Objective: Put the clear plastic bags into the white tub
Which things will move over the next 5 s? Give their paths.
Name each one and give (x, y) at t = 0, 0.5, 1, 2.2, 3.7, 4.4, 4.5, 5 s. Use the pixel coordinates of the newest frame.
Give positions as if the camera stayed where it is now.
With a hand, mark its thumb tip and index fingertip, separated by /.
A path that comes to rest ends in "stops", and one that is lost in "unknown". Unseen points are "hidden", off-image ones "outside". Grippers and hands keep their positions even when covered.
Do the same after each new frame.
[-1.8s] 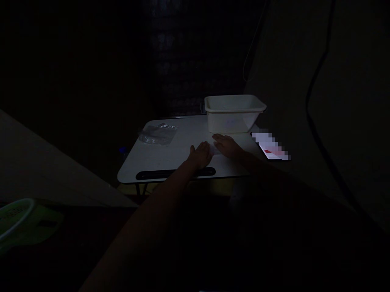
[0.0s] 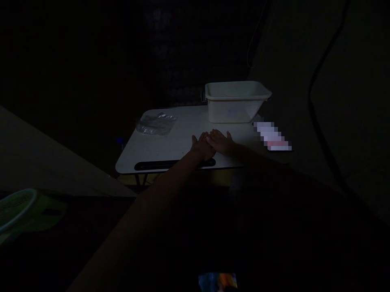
right hand: (206, 138)/(208, 133) (209, 137)/(206, 132) (207, 140)/(206, 134) (209, 141)/(207, 135) (218, 138)/(215, 138) (222, 142)/(217, 139) (224, 139)/(218, 133) (211, 141)/(209, 135)

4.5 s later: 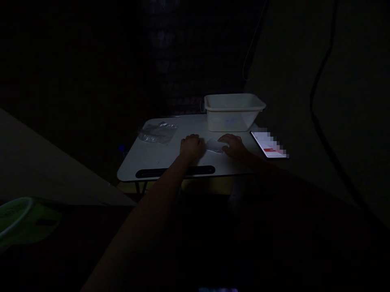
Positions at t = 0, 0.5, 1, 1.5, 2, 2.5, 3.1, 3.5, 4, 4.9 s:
left hand: (202, 141)/(200, 139) (216, 152)/(216, 143) (213, 155)/(210, 143) stops
right hand: (223, 147)/(217, 142) (211, 149)/(208, 143) (205, 148)/(204, 143) unknown

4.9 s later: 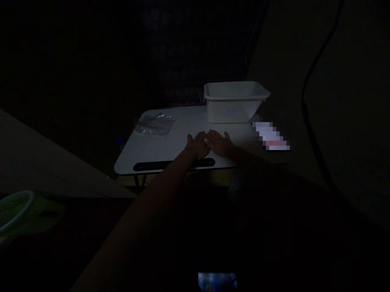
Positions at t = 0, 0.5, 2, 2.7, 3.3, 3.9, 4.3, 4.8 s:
folded clear plastic bag: hidden hidden (208, 141) hidden hidden hidden (210, 138) (211, 133)
right hand: (206, 141)/(206, 135) (206, 140)/(206, 134) (208, 141)/(210, 134) (207, 141)/(207, 135) (207, 141)/(206, 135) (207, 140)/(206, 134) (212, 143)/(211, 143) (212, 135)/(210, 131)

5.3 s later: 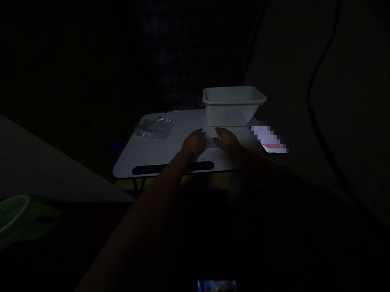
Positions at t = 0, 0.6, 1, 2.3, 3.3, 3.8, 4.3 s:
left hand: (204, 140)/(203, 131) (208, 148)/(207, 139) (210, 147)/(208, 139) (200, 135)/(201, 137) (189, 129)/(192, 130) unknown
right hand: (213, 140)/(212, 131) (207, 147)/(206, 140) (207, 145)/(206, 138) (216, 136)/(215, 138) unknown

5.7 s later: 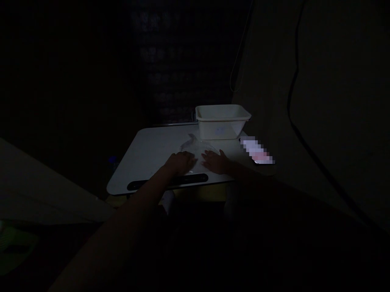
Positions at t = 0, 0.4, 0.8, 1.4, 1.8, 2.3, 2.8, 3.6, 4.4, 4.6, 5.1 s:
clear glove-shaped plastic bag: (197, 156) (195, 156) (199, 156) (201, 157) (200, 156) (202, 156) (201, 164) (203, 167) (207, 160) (207, 158) (201, 164)
left hand: (194, 161)/(191, 159) (186, 158)/(182, 152) (199, 165)/(192, 154) (193, 159)/(189, 158) (184, 156)/(181, 157) (193, 159)/(192, 152) (193, 156)/(193, 156) (196, 153)/(198, 150) (208, 169)/(207, 160) (206, 174)/(206, 164) (192, 155)/(194, 155)
right hand: (202, 163)/(201, 156) (205, 159)/(205, 157) (205, 161)/(204, 153) (215, 152)/(216, 151) (220, 149)/(219, 152) (213, 152)/(211, 149) (211, 150)/(207, 146) (213, 152)/(206, 146) (219, 146)/(215, 137) (221, 140)/(217, 135) (208, 156)/(203, 152)

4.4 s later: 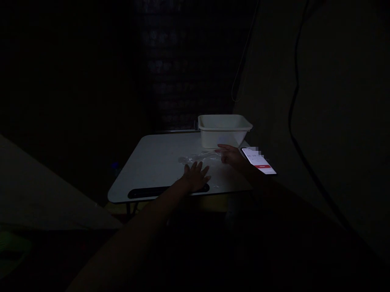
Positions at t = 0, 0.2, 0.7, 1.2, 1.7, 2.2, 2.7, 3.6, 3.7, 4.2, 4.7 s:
clear glove-shaped plastic bag: (208, 169) (209, 167) (203, 172) (202, 174) (201, 173) (202, 173) (203, 171) (202, 172) (201, 173) (196, 167) (197, 172)
left hand: (210, 179)/(209, 168) (208, 183)/(208, 173) (194, 163)/(196, 163) (195, 162)/(196, 163) (189, 157)/(194, 152) (195, 165)/(195, 165) (194, 169)/(192, 159) (227, 197)/(228, 194) (227, 198)/(227, 195) (212, 172)/(207, 176) (209, 175)/(207, 166)
right hand: (222, 155)/(217, 146) (223, 149)/(219, 144) (210, 165)/(205, 160) (209, 167)/(205, 163) (209, 167)/(205, 163) (211, 160)/(207, 157) (228, 157)/(224, 154) unknown

